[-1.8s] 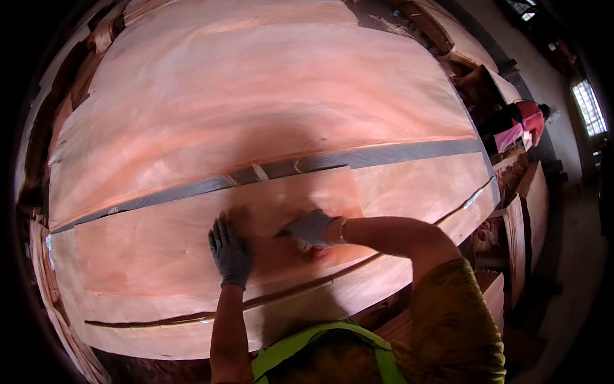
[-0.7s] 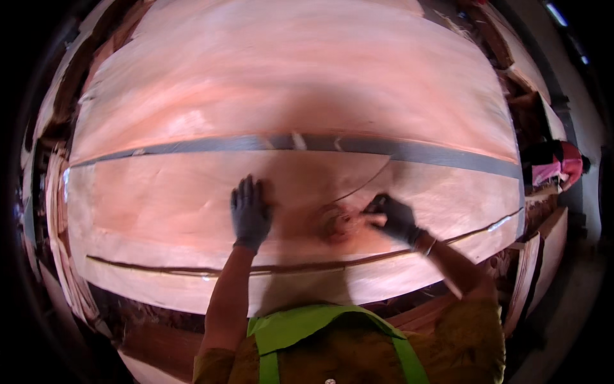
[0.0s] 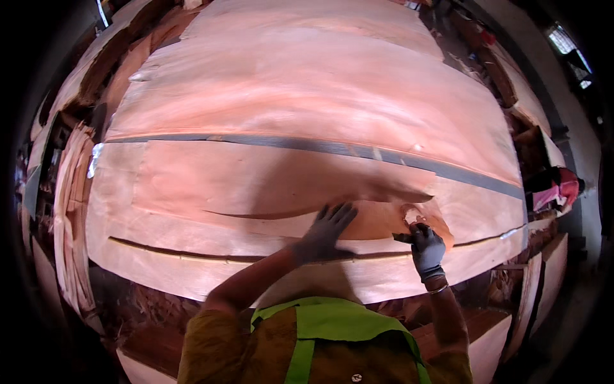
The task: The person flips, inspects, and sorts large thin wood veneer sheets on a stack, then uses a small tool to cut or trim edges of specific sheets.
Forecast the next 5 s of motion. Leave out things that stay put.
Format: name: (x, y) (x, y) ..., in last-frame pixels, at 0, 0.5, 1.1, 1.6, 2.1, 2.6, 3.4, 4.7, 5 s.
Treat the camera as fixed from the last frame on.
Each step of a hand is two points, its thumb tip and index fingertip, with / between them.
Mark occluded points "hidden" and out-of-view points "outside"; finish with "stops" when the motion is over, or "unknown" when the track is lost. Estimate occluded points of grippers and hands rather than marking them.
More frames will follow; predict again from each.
small knife: (401, 237) (387, 262) (349, 202) (346, 203) (252, 105) (101, 16) (123, 169) (160, 193) (158, 148)
veneer offcut with knot: (369, 223) (276, 240) (161, 324) (213, 288) (213, 288) (213, 288) (213, 288) (213, 288) hidden
white tape strip: hidden hidden (85, 20) (85, 20) (85, 20) (85, 20) (114, 120) (137, 193) (143, 156)
left hand: (351, 242)/(351, 206) (187, 240)/(181, 217) (222, 362)/(217, 360) (170, 330)/(158, 326) (81, 223)/(69, 220) (81, 221)/(74, 208) unknown
right hand: (415, 236)/(413, 228) (389, 263)/(390, 250) (351, 206)/(356, 204) (341, 210)/(349, 205) (245, 117)/(247, 102) (92, 30)/(105, 22) (118, 183)/(121, 186) (152, 204)/(156, 207) (153, 160)/(156, 164)

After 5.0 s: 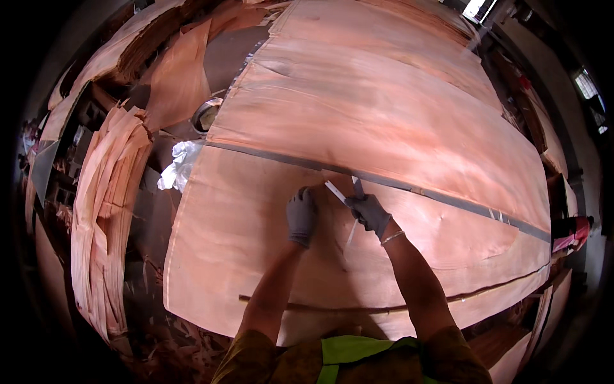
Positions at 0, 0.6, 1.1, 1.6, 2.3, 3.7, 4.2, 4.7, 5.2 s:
small knife: (358, 187) (359, 216) (383, 252) (372, 288) (441, 271) (491, 254) (482, 269) (518, 244) (513, 240)
white tape strip: (337, 193) (340, 217) (356, 252) (371, 287) (440, 275) (492, 261) (507, 252) (520, 244) (516, 244)
left hand: (316, 204)/(313, 190) (333, 202)/(335, 184) (358, 261)/(367, 246) (360, 257)/(364, 249) (418, 272)/(427, 267) (480, 261)/(485, 254) (479, 265)/(483, 261) (502, 244)/(505, 240) (506, 244)/(508, 242)
right hand: (348, 200)/(352, 207) (351, 226)/(350, 233) (372, 258)/(379, 242) (364, 291)/(359, 296) (433, 279)/(434, 272) (487, 260)/(489, 248) (480, 272)/(481, 262) (515, 247)/(512, 247) (509, 244)/(507, 248)

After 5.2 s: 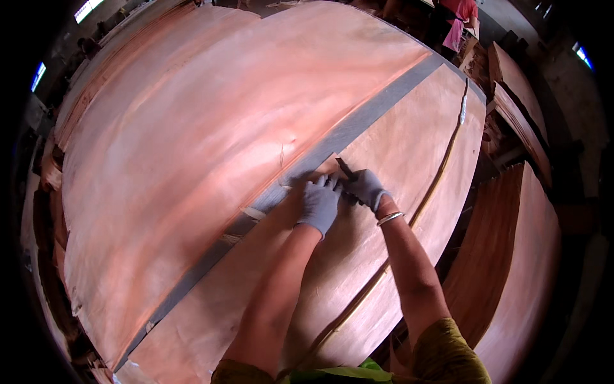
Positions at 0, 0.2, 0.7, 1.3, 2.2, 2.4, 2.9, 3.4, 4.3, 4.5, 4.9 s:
small knife: (344, 168) (346, 177) (325, 204) (344, 258) outside outside outside outside outside outside outside
long bamboo stick: (408, 232) (408, 232) (408, 232) (408, 232) (408, 232) (408, 232) (408, 232) (408, 232) outside outside outside
large veneer sheet: (350, 245) (350, 245) (350, 245) (350, 245) (350, 245) (350, 245) (350, 245) (350, 245) outside outside outside
left hand: (333, 195)/(338, 183) (334, 193)/(339, 183) (238, 371)/(231, 357) outside outside outside outside outside (131, 379)/(117, 367) (134, 373)/(122, 361) (134, 371)/(128, 365)
right hand: (342, 183)/(347, 189) (343, 190)/(345, 195) (322, 217)/(327, 218) (341, 268)/(350, 272) outside outside outside outside outside outside outside

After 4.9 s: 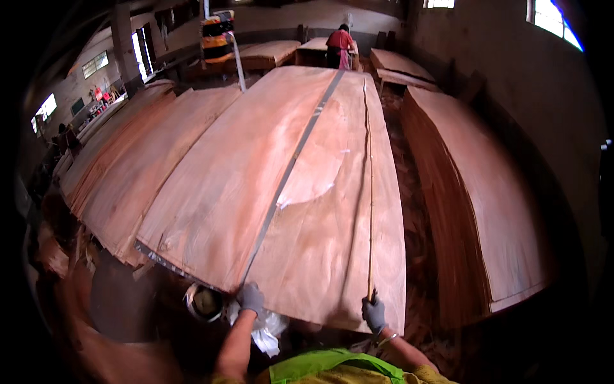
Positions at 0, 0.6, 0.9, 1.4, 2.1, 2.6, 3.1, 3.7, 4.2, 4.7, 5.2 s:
small knife: (373, 297) (353, 346) hidden hidden hidden (392, 210) (403, 196) (377, 193) (396, 180) (397, 181) (413, 234)
long bamboo stick: (370, 178) (368, 210) (369, 202) (354, 253) (322, 341) hidden hidden hidden hidden hidden hidden
large veneer sheet: (336, 197) (328, 217) (345, 208) (384, 198) (380, 217) (377, 204) (377, 210) (374, 212) (374, 219) (376, 212) (376, 212)
long torn veneer strip: hidden hidden hidden (402, 174) (402, 174) (402, 174) (402, 174) (393, 171) (392, 179) (391, 184) (383, 184)
left hand: (266, 293)/(257, 286) (257, 290)/(246, 286) (283, 274)/(282, 268) (411, 301)/(407, 298) (374, 300)/(371, 295) (371, 306)/(372, 289) (369, 309)/(370, 293) (370, 308)/(370, 293) (371, 309)/(371, 294) (400, 241)/(401, 231) (396, 220)/(394, 210)
right hand: (367, 299)/(369, 304) (348, 351)/(349, 348) (340, 348)/(340, 343) (328, 348)/(326, 344) (360, 335)/(358, 332) (386, 215)/(399, 215) (395, 201)/(395, 205) (380, 197)/(383, 198) (392, 185)/(392, 187) (394, 186)/(394, 190) (407, 234)/(403, 237)

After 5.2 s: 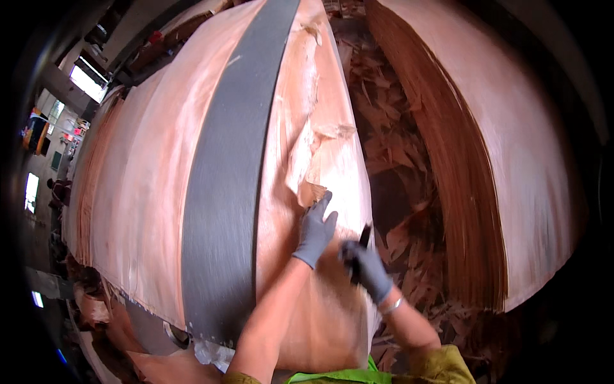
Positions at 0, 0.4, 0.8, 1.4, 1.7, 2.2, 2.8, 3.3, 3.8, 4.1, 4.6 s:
small knife: (365, 236) (357, 256) (372, 264) (305, 324) (356, 321) (488, 362) hidden hidden hidden hidden (596, 205)
long bamboo stick: hidden hidden (259, 356) (287, 367) (352, 370) outside hidden hidden hidden hidden hidden
large veneer sheet: (312, 192) (312, 174) (314, 210) (307, 226) (322, 205) (446, 252) (540, 204) (559, 163) (574, 155) (569, 155) (565, 154)
long torn veneer strip: (307, 149) (394, 158) (422, 193) (422, 193) hidden hidden hidden hidden hidden hidden hidden
left hand: (336, 212)/(332, 193) (429, 311)/(434, 300) (271, 363)/(266, 353) outside/(291, 380) outside (328, 363)/(329, 359) (401, 324)/(404, 318) (423, 284)/(429, 272) (489, 265)/(482, 254) (499, 259)/(492, 256) (525, 277)/(514, 280)
right hand: (354, 241)/(347, 243) (346, 262)/(336, 265) (360, 270)/(354, 273) (300, 334)/(301, 328) (344, 330)/(353, 324) (469, 370)/(469, 365) unknown

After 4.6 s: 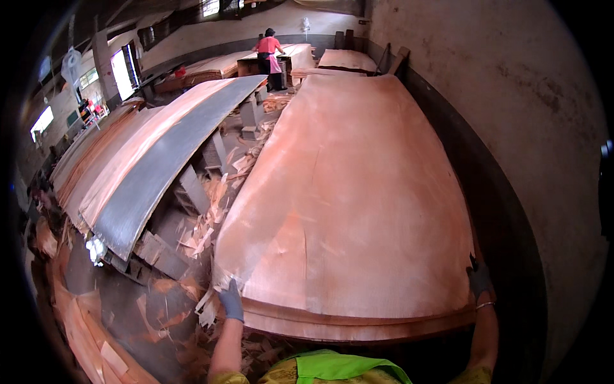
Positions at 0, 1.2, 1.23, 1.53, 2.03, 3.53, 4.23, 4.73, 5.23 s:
small knife: (473, 261) (470, 263) (474, 266) hidden hidden hidden (464, 302) (462, 304) (456, 316)
large veneer sheet: (350, 187) (361, 196) (363, 203) (348, 222) (352, 231) (348, 232) (357, 244) (363, 247) (359, 207)
left hand: (236, 278)/(229, 277) (261, 297)/(250, 297) (262, 298)/(251, 298) (242, 297)/(239, 294) (239, 305)/(239, 309) (242, 313)/(236, 311) (220, 294)/(220, 292) (214, 295)/(216, 298) (324, 318)/(315, 301)
right hand: (472, 270)/(475, 266) (468, 270)/(470, 266) (469, 270)/(471, 266) (459, 292)/(461, 284) (461, 303)/(465, 296) (458, 306)/(457, 295) (459, 303)/(464, 296) (457, 306)/(464, 300) (459, 313)/(461, 314)

